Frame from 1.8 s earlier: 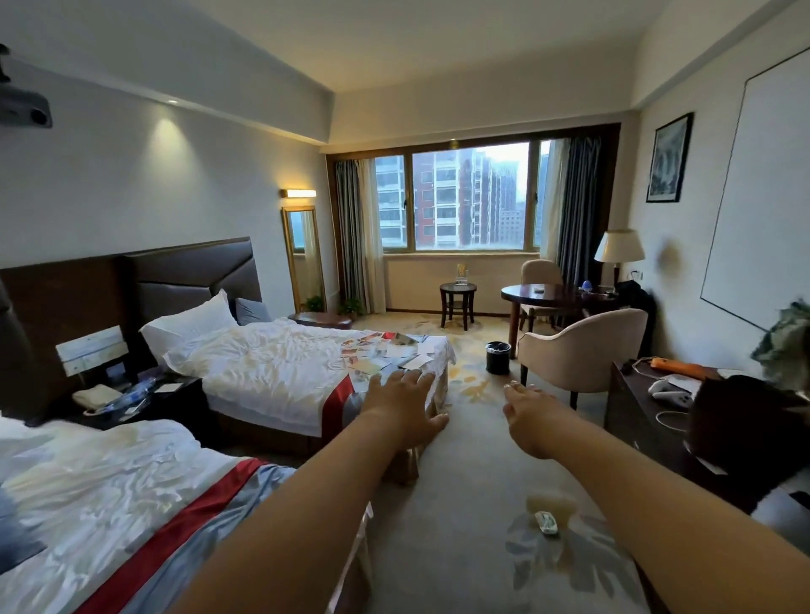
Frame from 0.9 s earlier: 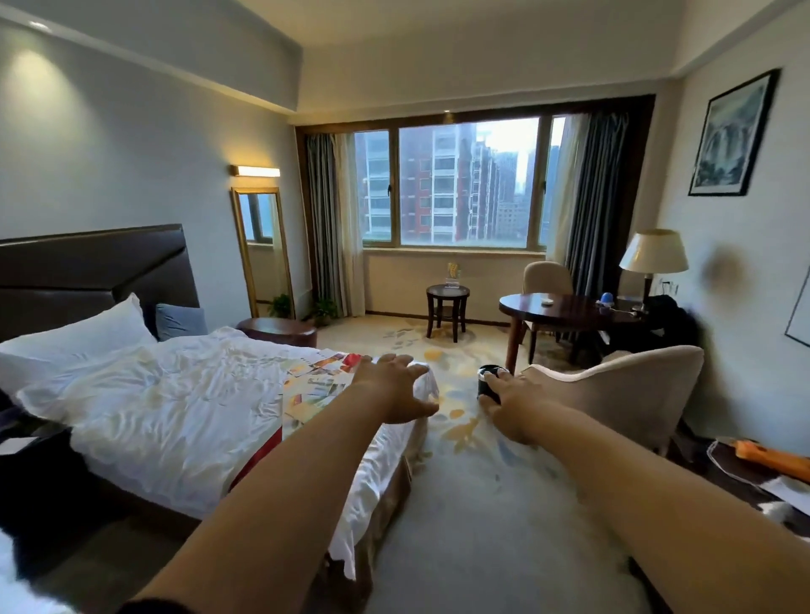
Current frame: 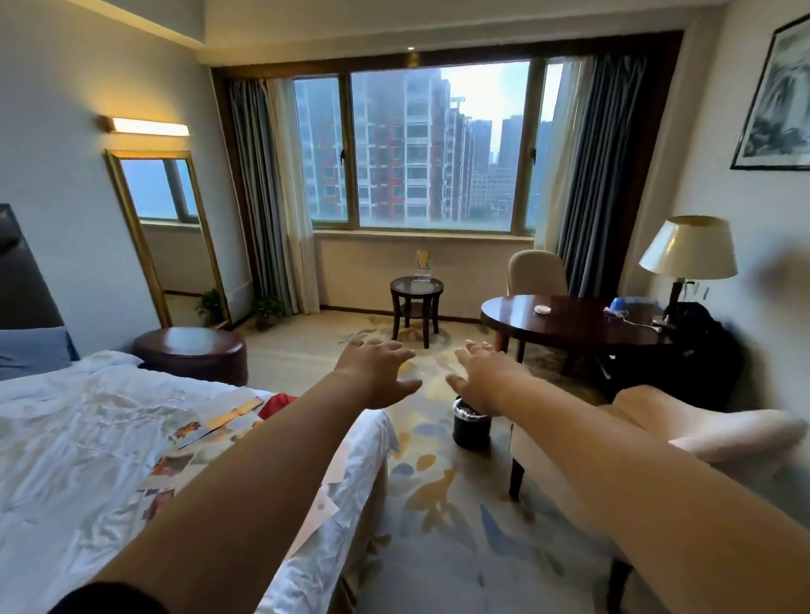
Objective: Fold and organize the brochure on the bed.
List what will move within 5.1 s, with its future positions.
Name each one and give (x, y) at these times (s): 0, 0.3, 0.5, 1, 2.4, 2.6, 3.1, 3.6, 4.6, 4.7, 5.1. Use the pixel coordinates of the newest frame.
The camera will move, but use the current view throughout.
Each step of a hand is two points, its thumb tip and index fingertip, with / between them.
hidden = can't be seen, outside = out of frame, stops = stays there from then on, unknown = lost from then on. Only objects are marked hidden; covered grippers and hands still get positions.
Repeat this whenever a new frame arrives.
pink fold-out brochure with red gate cover: (234, 424) (234, 424) (234, 424) (234, 424) (234, 424) (234, 424) (217, 440) (203, 440) (198, 459) (200, 462) (198, 476)
left hand: (422, 381)/(414, 349) (376, 331)/(370, 314) (348, 311)/(343, 298) (244, 349)/(228, 347) (252, 517)/(235, 525) (253, 513)/(241, 515) (263, 504)/(246, 499) (269, 496)/(261, 508) (196, 540)/(166, 538) (207, 548)/(175, 560) (211, 567)/(182, 596)
right hand: (447, 374)/(456, 343) (396, 322)/(403, 299) (358, 300)/(363, 283) (249, 331)/(245, 324) (254, 506)/(242, 499) (267, 496)/(257, 481) (272, 493)/(259, 481) (241, 497)/(234, 482) (230, 544)/(206, 527) (228, 551)/(210, 530) (226, 529)/(214, 517)

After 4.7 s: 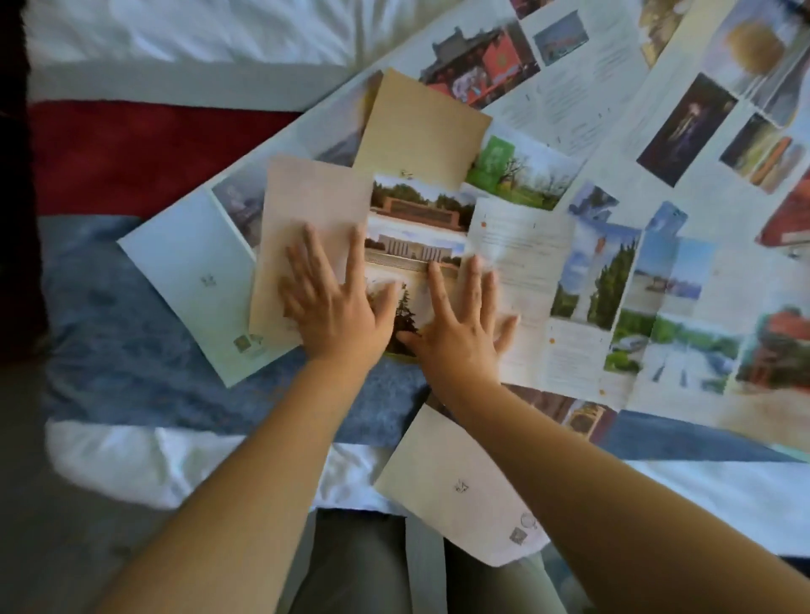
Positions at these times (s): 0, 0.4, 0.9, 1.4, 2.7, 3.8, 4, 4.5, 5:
pink fold-out brochure with red gate cover: (551, 304) (539, 309) (545, 285) (584, 294) (404, 276) (441, 270) (459, 267) (466, 276) (479, 265)
left hand: (394, 285)/(354, 229) (345, 339)/(295, 300) (379, 327)/(322, 295) (474, 350)/(446, 291) (309, 344)/(261, 301) (389, 338)/(328, 291) (431, 325)/(369, 277) (483, 314)/(425, 269) (487, 313)/(440, 270)
right hand: (400, 330)/(435, 262) (438, 309)/(464, 253) (441, 306)/(454, 253) (545, 356)/(584, 302) (418, 349)/(417, 300) (452, 332)/(459, 275) (487, 315)/(494, 266) (504, 315)/(535, 252) (530, 299)/(546, 249)

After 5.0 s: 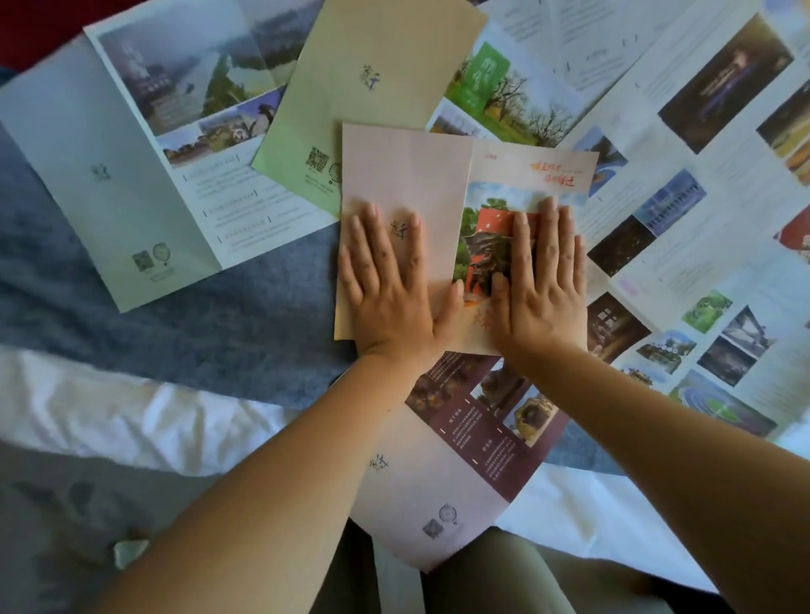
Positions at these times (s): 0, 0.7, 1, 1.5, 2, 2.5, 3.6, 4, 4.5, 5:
pink fold-out brochure with red gate cover: (462, 241) (453, 246) (393, 220) (276, 207) (279, 211) (131, 204) (107, 183) (133, 190) (103, 191) (66, 201)
left hand: (452, 278)/(403, 214) (458, 301)/(389, 222) (365, 286)/(371, 232) (251, 277)/(225, 221) (255, 280)/(227, 227) (110, 265)/(68, 201) (69, 264)/(37, 211) (105, 263)/(71, 216) (103, 278)/(55, 226) (377, 279)/(383, 223)
right hand: (504, 268)/(533, 210) (474, 276)/(502, 213) (362, 261)/(383, 190) (264, 270)/(269, 208) (270, 246)/(269, 185) (193, 183)/(191, 115) (66, 214)/(25, 133) (100, 220)/(33, 146) (59, 214)/(7, 154) (455, 270)/(500, 192)

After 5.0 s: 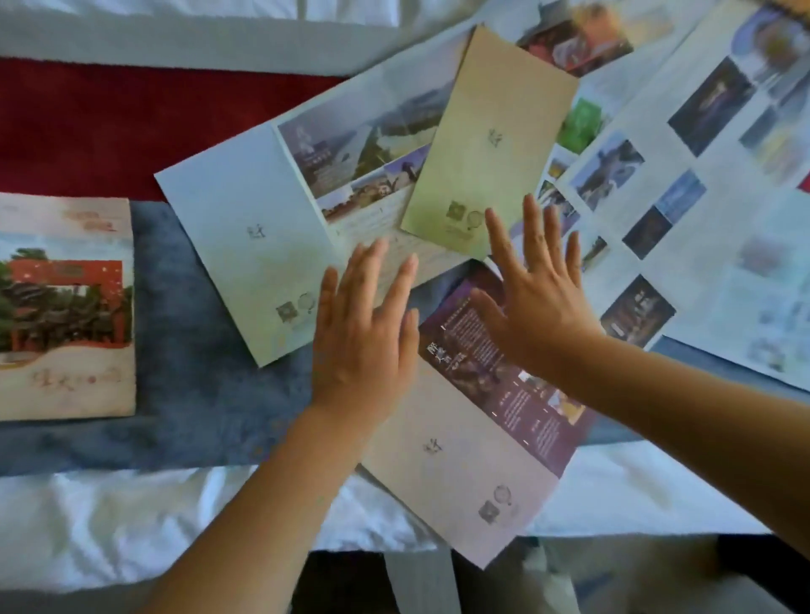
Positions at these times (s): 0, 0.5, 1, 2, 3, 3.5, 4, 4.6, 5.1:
purple and beige fold-out brochure with jar cover: (601, 247) (595, 247) (535, 297) (473, 273) (480, 275) (526, 268) (569, 260) (557, 259) (457, 289)
left hand: (408, 306)/(402, 255) (529, 264)/(525, 202) (474, 244)/(476, 180) (272, 337)/(197, 295) (301, 338)/(221, 301) (417, 335)/(336, 274) (461, 330)/(425, 271) (475, 292)/(443, 240) (366, 336)/(326, 283)
right hand: (472, 283)/(496, 205) (553, 285)/(587, 233) (500, 336)/(520, 277) (370, 309)/(377, 243) (509, 299)/(510, 243) (504, 297)/(506, 243) (503, 295)/(506, 241) (506, 296)/(508, 240) (457, 322)/(459, 260)

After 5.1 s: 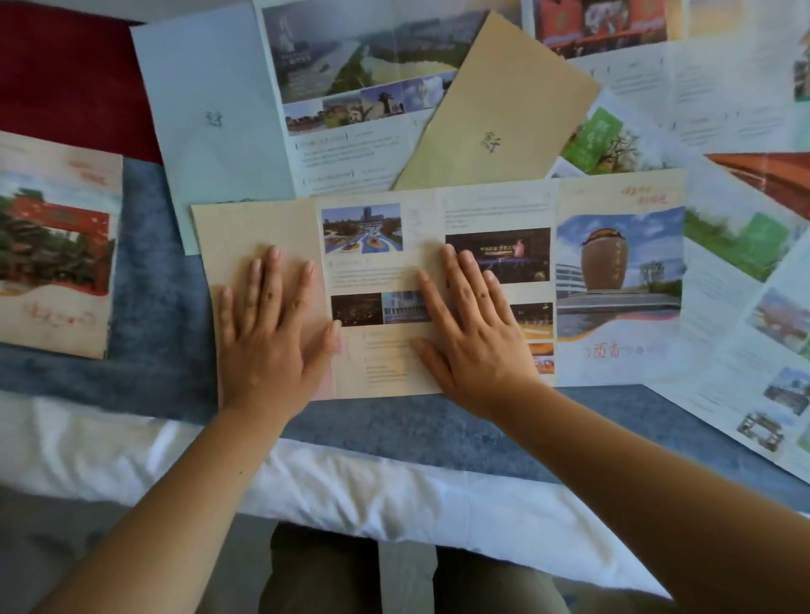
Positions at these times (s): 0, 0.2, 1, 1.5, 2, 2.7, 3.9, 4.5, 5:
purple and beige fold-out brochure with jar cover: (443, 291) (387, 282) (374, 277) (420, 270) (456, 268) (479, 255) (340, 271) (331, 278) (203, 266)
left hand: (329, 325)/(299, 265) (274, 325)/(236, 268) (279, 309)/(221, 255) (372, 301)/(327, 237) (424, 296)/(377, 234) (488, 288)/(437, 230) (317, 287)/(277, 235) (346, 295)/(320, 231) (184, 298)/(169, 226)
right hand: (422, 329)/(435, 266) (396, 314)/(412, 249) (387, 307)/(399, 241) (385, 307)/(396, 242) (488, 292)/(508, 222) (512, 269)/(524, 215) (377, 285)/(409, 227) (346, 297)/(353, 229) (266, 311)/(260, 260)

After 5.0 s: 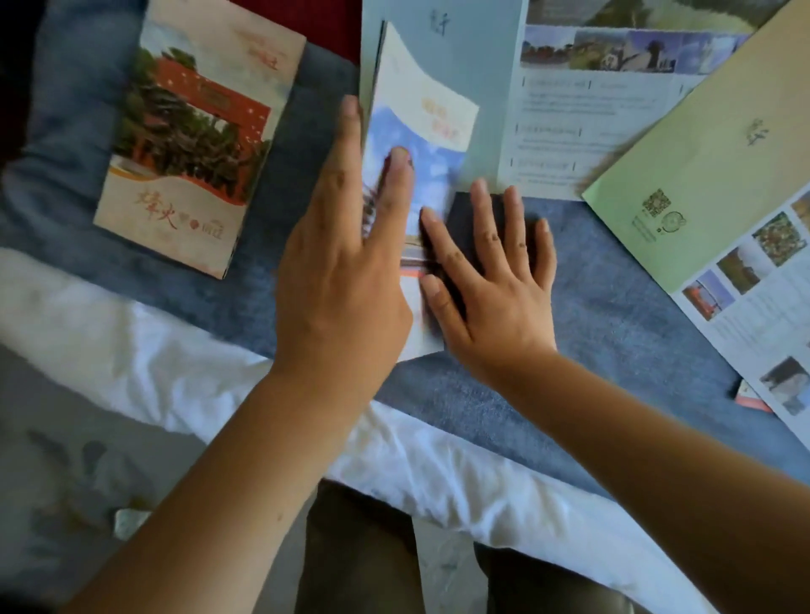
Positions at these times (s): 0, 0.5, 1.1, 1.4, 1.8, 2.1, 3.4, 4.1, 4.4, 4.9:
purple and beige fold-out brochure with jar cover: (411, 203) (384, 207) (340, 191) (235, 114) (156, 112) (163, 118) (195, 130) stops
yellow-green fold-out brochure: (759, 241) (759, 241) (759, 241) (759, 241) (759, 241) (759, 241) (759, 241) (759, 241) (767, 332) (699, 281)
left hand: (374, 234)/(391, 142) (392, 259)/(342, 188) (405, 304)/(346, 186) (270, 247)/(215, 108) (211, 235)/(158, 131) (246, 241)/(196, 142) (229, 215)/(188, 145) (617, 179)/(615, 93) (685, 233)/(712, 152) (582, 228)/(591, 149)
right hand: (432, 271)/(436, 210) (415, 271)/(425, 206) (352, 201)/(351, 118) (272, 186)/(253, 113) (199, 164)/(177, 91) (214, 160)/(184, 84) (222, 190)/(182, 107) (712, 180)/(803, 119) (752, 227)/outside (654, 255)/(683, 179)

